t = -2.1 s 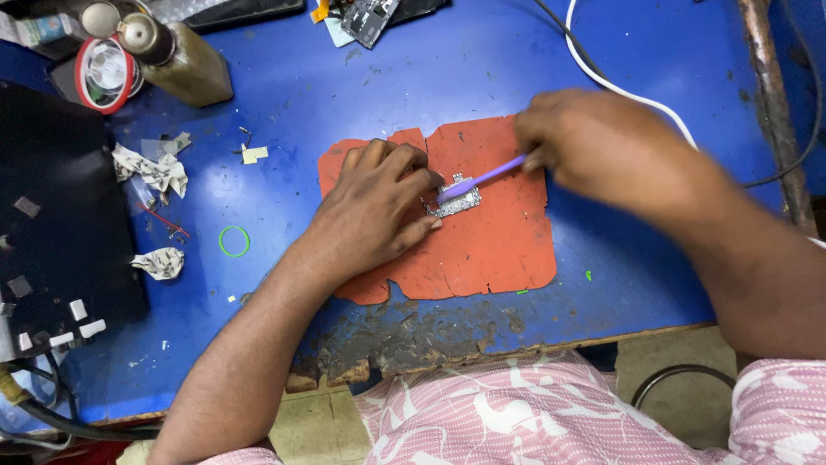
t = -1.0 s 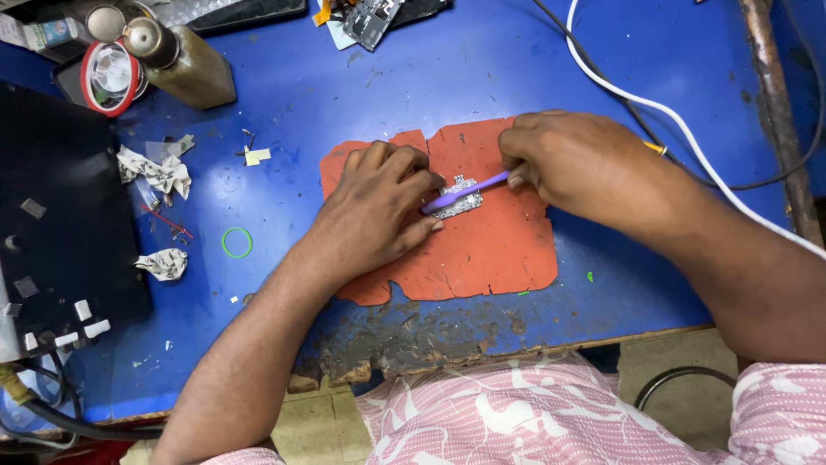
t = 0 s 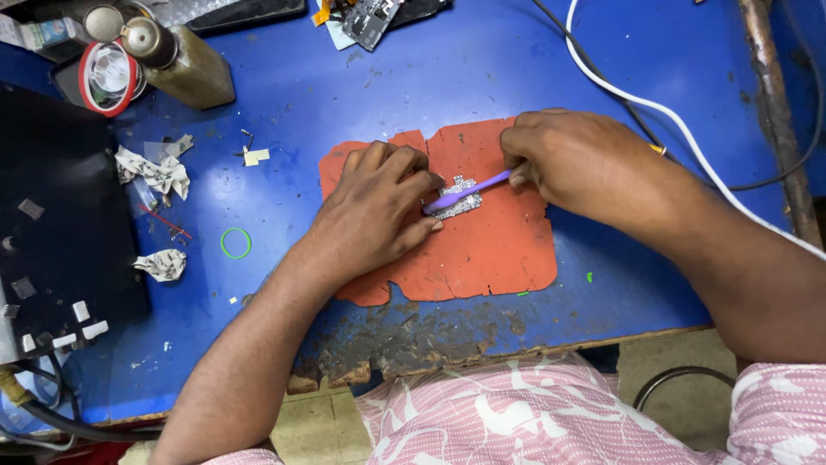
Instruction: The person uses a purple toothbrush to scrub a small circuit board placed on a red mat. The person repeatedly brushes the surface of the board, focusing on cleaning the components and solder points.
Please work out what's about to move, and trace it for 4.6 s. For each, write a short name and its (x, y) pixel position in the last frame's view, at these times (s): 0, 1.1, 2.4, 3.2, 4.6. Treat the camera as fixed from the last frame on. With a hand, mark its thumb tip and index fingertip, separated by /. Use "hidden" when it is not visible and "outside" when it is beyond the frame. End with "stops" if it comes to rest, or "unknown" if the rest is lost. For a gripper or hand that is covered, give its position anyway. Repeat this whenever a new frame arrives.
purple toothbrush: (483, 186) (498, 177) (495, 177) (505, 170) (500, 171)

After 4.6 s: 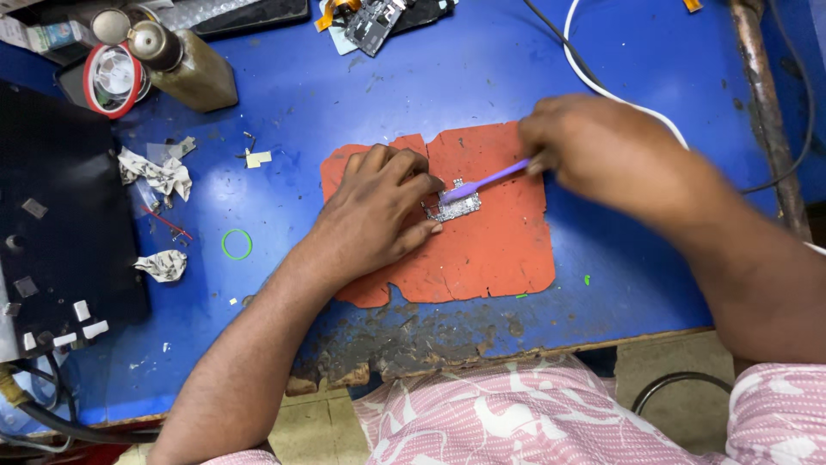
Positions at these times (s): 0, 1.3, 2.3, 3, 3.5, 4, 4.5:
purple toothbrush: (499, 174) (505, 171) (506, 169) (502, 174) (485, 185) (504, 171) (483, 186)

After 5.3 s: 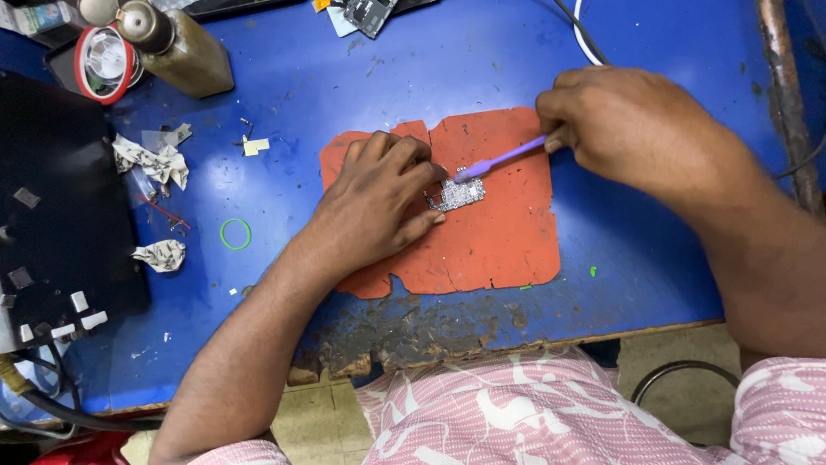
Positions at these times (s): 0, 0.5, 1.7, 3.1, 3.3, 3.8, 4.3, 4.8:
purple toothbrush: (514, 154) (484, 173) (510, 159) (506, 162) (499, 169) (506, 165) (496, 183) (494, 190)
left hand: (441, 224)/(439, 176) (437, 226)/(439, 179) (438, 228)/(438, 182) (440, 225)/(440, 178) (438, 226)/(438, 179) (439, 227)/(439, 180) (437, 227)/(441, 177) (409, 208)/(442, 178)
right hand: (552, 147)/(552, 144) (543, 154)/(534, 152) (547, 157)/(546, 149) (552, 156)/(543, 144) (553, 157)/(539, 142) (550, 148)/(538, 144) (554, 164)/(540, 162) (546, 180)/(540, 169)

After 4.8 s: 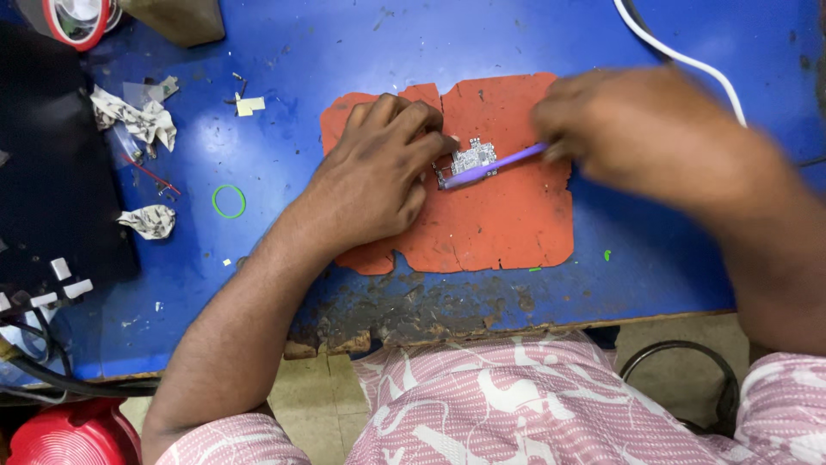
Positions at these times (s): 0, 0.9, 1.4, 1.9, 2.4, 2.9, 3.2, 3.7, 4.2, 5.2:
purple toothbrush: (508, 160) (524, 135) (428, 129) hidden hidden hidden (95, 7) (93, 4) (202, 5) (543, 127)
left hand: (415, 178)/(452, 146) (417, 174)/(449, 146) (450, 143)/(477, 134) (66, 5)/(61, 8) (57, 18)/(66, 30) (73, 17)/(74, 23) (85, 14)/(69, 13) (84, 16)/(78, 14) (206, 12)/(216, 17) (412, 124)/(428, 106)
right hand: (567, 151)/(560, 137) (582, 123)/(558, 111) (494, 154)/(496, 134) (508, 122)/(505, 108) (503, 122)/(499, 110) (501, 126)/(496, 115) (497, 127)/(495, 114) (503, 130)/(496, 116) (505, 131)/(509, 113) (583, 131)/(576, 103)

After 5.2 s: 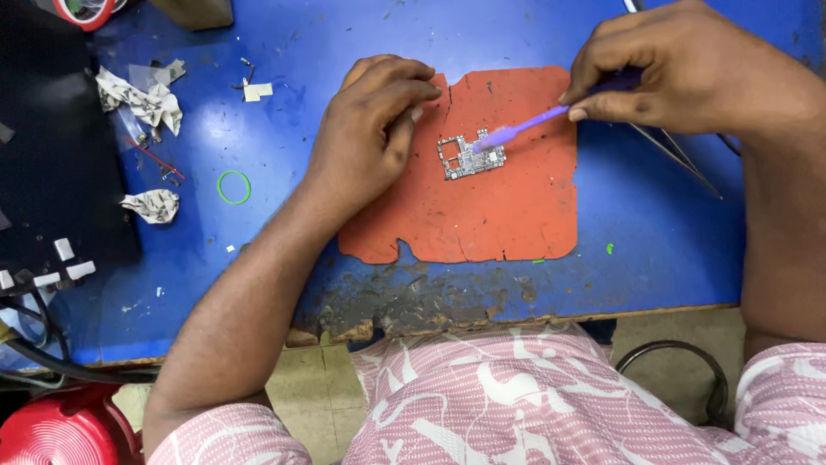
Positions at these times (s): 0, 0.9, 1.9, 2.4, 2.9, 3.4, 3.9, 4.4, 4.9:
purple toothbrush: (542, 118) (520, 150) (519, 157) (496, 159) (528, 147) (500, 147) (536, 132) (506, 142) (533, 131)
left hand: (413, 113)/(430, 95) (424, 149)/(443, 141) stops
right hand: (581, 122)/(575, 94) (566, 153)/(559, 132) (565, 163)/(552, 149) (553, 160)/(544, 149) (565, 155)/(553, 140) (556, 145)/(553, 130) (564, 143)/(561, 128) stops

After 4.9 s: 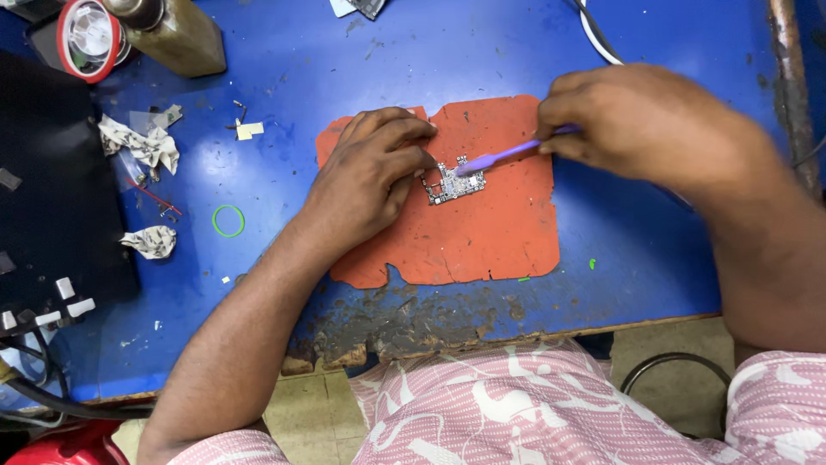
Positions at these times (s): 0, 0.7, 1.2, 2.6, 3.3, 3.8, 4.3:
purple toothbrush: (514, 151) (511, 153) (491, 165) (515, 156) (514, 151) (487, 169) (514, 154)

